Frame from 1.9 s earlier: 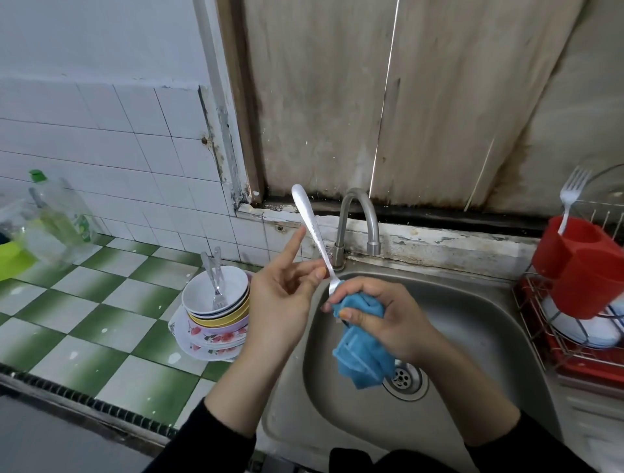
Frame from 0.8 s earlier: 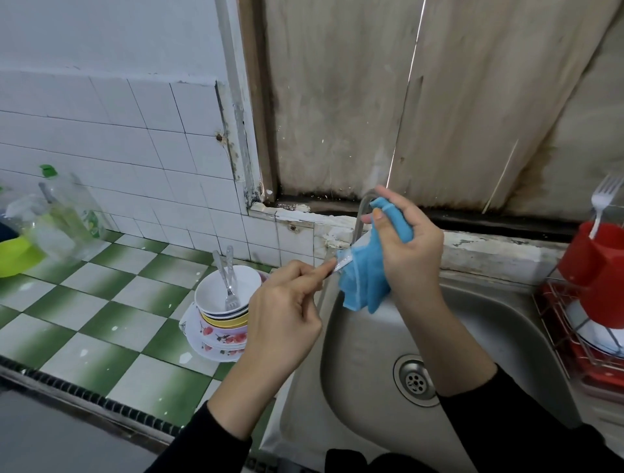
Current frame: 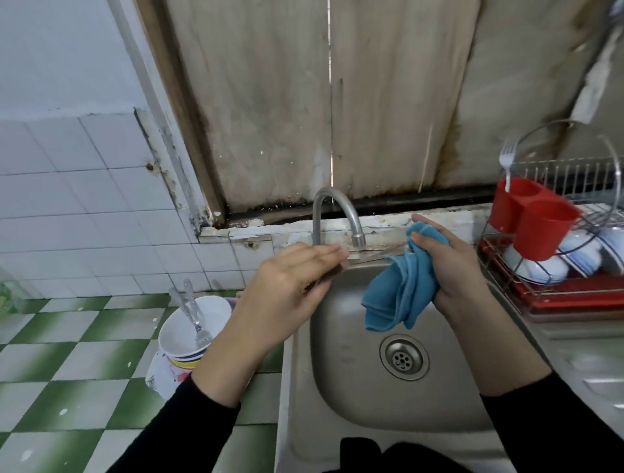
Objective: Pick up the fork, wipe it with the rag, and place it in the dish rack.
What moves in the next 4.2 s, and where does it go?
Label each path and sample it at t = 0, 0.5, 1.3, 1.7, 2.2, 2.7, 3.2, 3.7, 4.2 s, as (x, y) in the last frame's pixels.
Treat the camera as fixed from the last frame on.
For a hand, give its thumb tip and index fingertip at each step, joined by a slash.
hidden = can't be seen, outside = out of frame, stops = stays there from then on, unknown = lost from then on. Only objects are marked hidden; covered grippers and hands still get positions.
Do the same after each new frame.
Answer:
blue rag: (403, 283) (550, 274) (622, 211) outside (622, 220) outside (434, 317) (309, 334) (279, 322)
metal fork: (359, 259) (488, 213) (554, 133) (525, 168) (506, 177) (506, 178) (506, 178) hidden hidden
left hand: (332, 272)/(343, 248) (494, 182)/(500, 152) (564, 94)/(574, 66) (531, 148)/(544, 119) (516, 177)/(513, 126) (501, 194)/(491, 154) (371, 295)/(370, 274) (221, 328)/(228, 319) (178, 310)/(192, 301)
right hand: (410, 234)/(410, 216) (529, 228)/(534, 194) (610, 189)/(614, 151) (608, 194)/outside (595, 200)/outside (602, 218)/(597, 190) (413, 299)/(404, 285) (290, 316)/(283, 305) (263, 307)/(261, 296)

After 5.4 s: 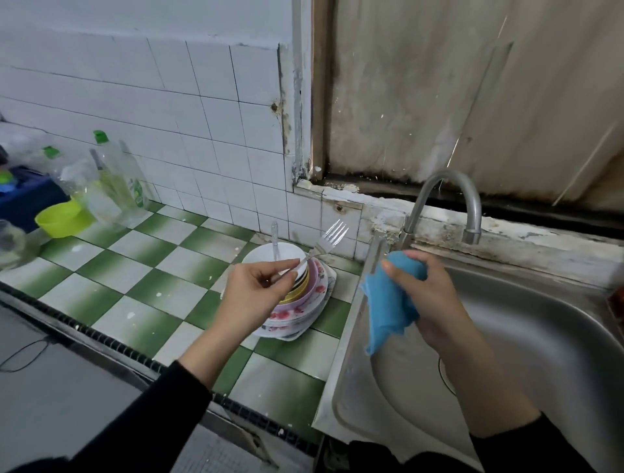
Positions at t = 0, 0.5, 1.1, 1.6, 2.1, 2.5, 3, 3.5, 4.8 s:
blue rag: (389, 297) (357, 255) (359, 249) (346, 259) (369, 247) (361, 256) (370, 247) (344, 251) (355, 311)
metal fork: (305, 258) (330, 277) (328, 271) (323, 267) (324, 270) (321, 275) (318, 271) (313, 286) (312, 248)
left hand: (291, 272)/(301, 262) (323, 283)/(335, 268) (323, 278)/(333, 264) (319, 274)/(328, 254) (313, 287)/(325, 270) (310, 293)/(319, 276) (300, 291)/(313, 276) (318, 291)/(325, 267) (296, 214)/(307, 186)
right hand: (378, 266)/(399, 249) (343, 271)/(359, 226) (356, 249)/(361, 225) (343, 255)/(340, 233) (367, 223)/(362, 211) (353, 228)/(352, 217) (370, 210)/(371, 199) (327, 232)/(328, 220) (323, 303)/(308, 276)

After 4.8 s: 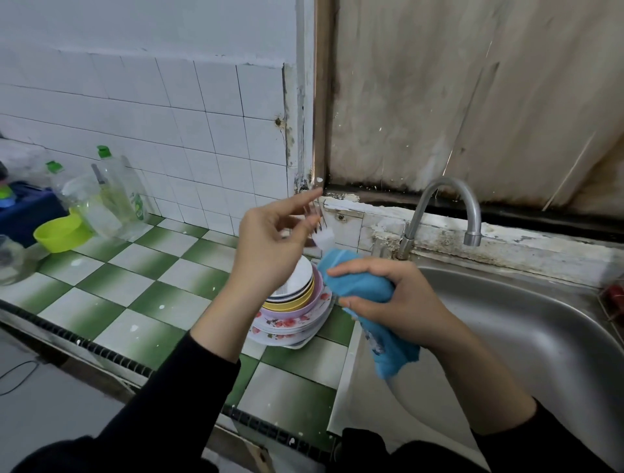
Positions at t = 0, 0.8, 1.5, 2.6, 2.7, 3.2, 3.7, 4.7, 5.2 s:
blue rag: (374, 307) (365, 332) (355, 313) (363, 248) (341, 264) (348, 255) (376, 258) (344, 322) (372, 327)
metal fork: (330, 250) (298, 232) (303, 228) (312, 244) (313, 245) (320, 255) (311, 247) (289, 234) (290, 228)
left hand: (313, 218)/(326, 191) (273, 198)/(278, 170) (277, 189)/(288, 163) (309, 238)/(321, 203) (320, 246)/(342, 222) (315, 252)/(328, 214) (302, 233)/(306, 184) (271, 214)/(275, 186) (271, 206)/(273, 178)
right hand: (342, 302)/(330, 275) (330, 330)/(317, 305) (324, 308)/(312, 277) (353, 224)/(342, 188) (331, 221)/(317, 193) (335, 212)/(332, 183) (376, 211)/(373, 185) (315, 290)/(309, 278) (336, 296)/(335, 285)

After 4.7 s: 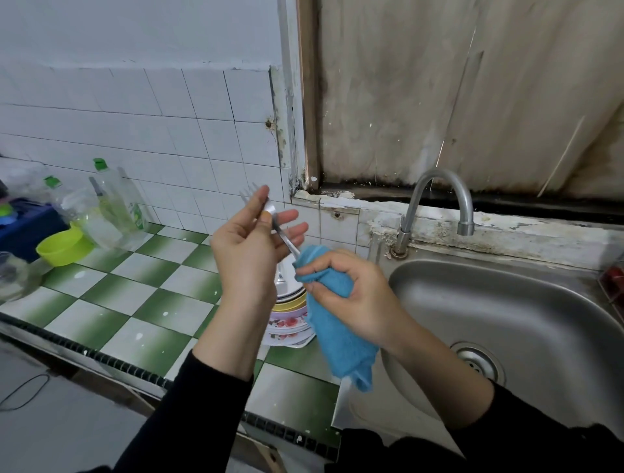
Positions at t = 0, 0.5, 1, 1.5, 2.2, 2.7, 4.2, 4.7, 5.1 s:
blue rag: (338, 317) (366, 321) (354, 313) (322, 297) (416, 320) outside outside outside outside
metal fork: (281, 234) (282, 228) (286, 236) (283, 247) (352, 219) (528, 221) outside outside outside
left hand: (262, 215)/(264, 188) (261, 207)/(262, 180) (276, 223)/(277, 198) (273, 238)/(277, 213) (335, 199)/(341, 174) (514, 173)/(499, 140) outside outside outside
right hand: (309, 288)/(301, 276) (330, 293)/(327, 282) (317, 280)/(312, 268) (292, 267)/(292, 258) (399, 295)/(397, 281) (568, 317)/(579, 280) outside outside outside

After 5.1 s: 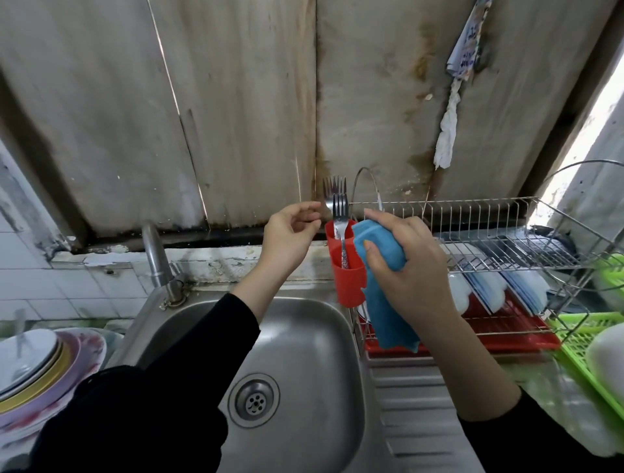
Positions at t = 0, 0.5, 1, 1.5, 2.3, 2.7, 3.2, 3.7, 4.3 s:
blue rag: (384, 285) (247, 364) (82, 411) (56, 393) (34, 378) (24, 371) outside outside outside
metal fork: (19, 345) (19, 345) (19, 345) (14, 351) outside outside outside outside outside
left hand: (315, 223)/(319, 205) (179, 325)/(187, 302) (8, 382)/(35, 361) (1, 359)/(22, 345) outside outside outside outside outside
right hand: (370, 240)/(368, 211) (222, 320)/(213, 293) (73, 367)/(64, 345) (54, 354)/(48, 334) (16, 349)/(12, 318) (22, 318)/(2, 303) outside outside outside

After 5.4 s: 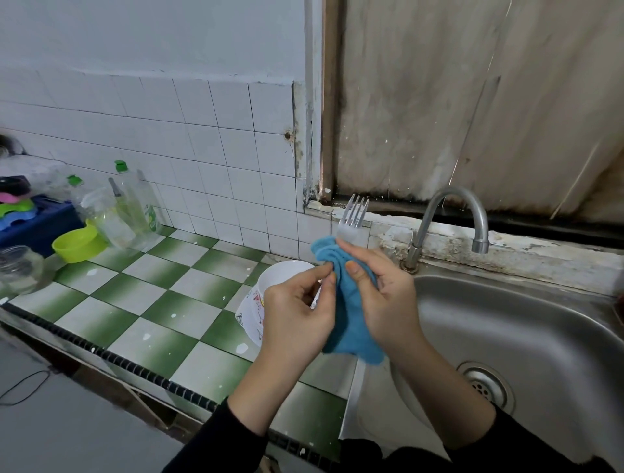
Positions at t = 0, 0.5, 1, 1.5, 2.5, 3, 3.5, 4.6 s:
blue rag: (348, 302) (358, 290) (372, 270) (354, 287) (354, 257) (346, 294) (359, 293) (367, 265)
metal fork: (338, 256) (339, 269) (316, 267) (329, 267) (333, 268) (335, 272) (351, 294) (336, 285)
left hand: (328, 278)/(330, 265) (323, 293)/(331, 275) (309, 285)/(314, 268) (322, 288)/(331, 268) (328, 295)/(339, 276) (326, 302)/(352, 299) (338, 312)/(338, 335) (329, 303)/(341, 289)
right hand: (348, 263)/(340, 238) (370, 243)/(358, 227) (377, 241)/(374, 203) (355, 253)/(354, 226) (345, 264)/(350, 225) (362, 255)/(343, 241) (361, 238)/(373, 223) (354, 223)/(368, 212)

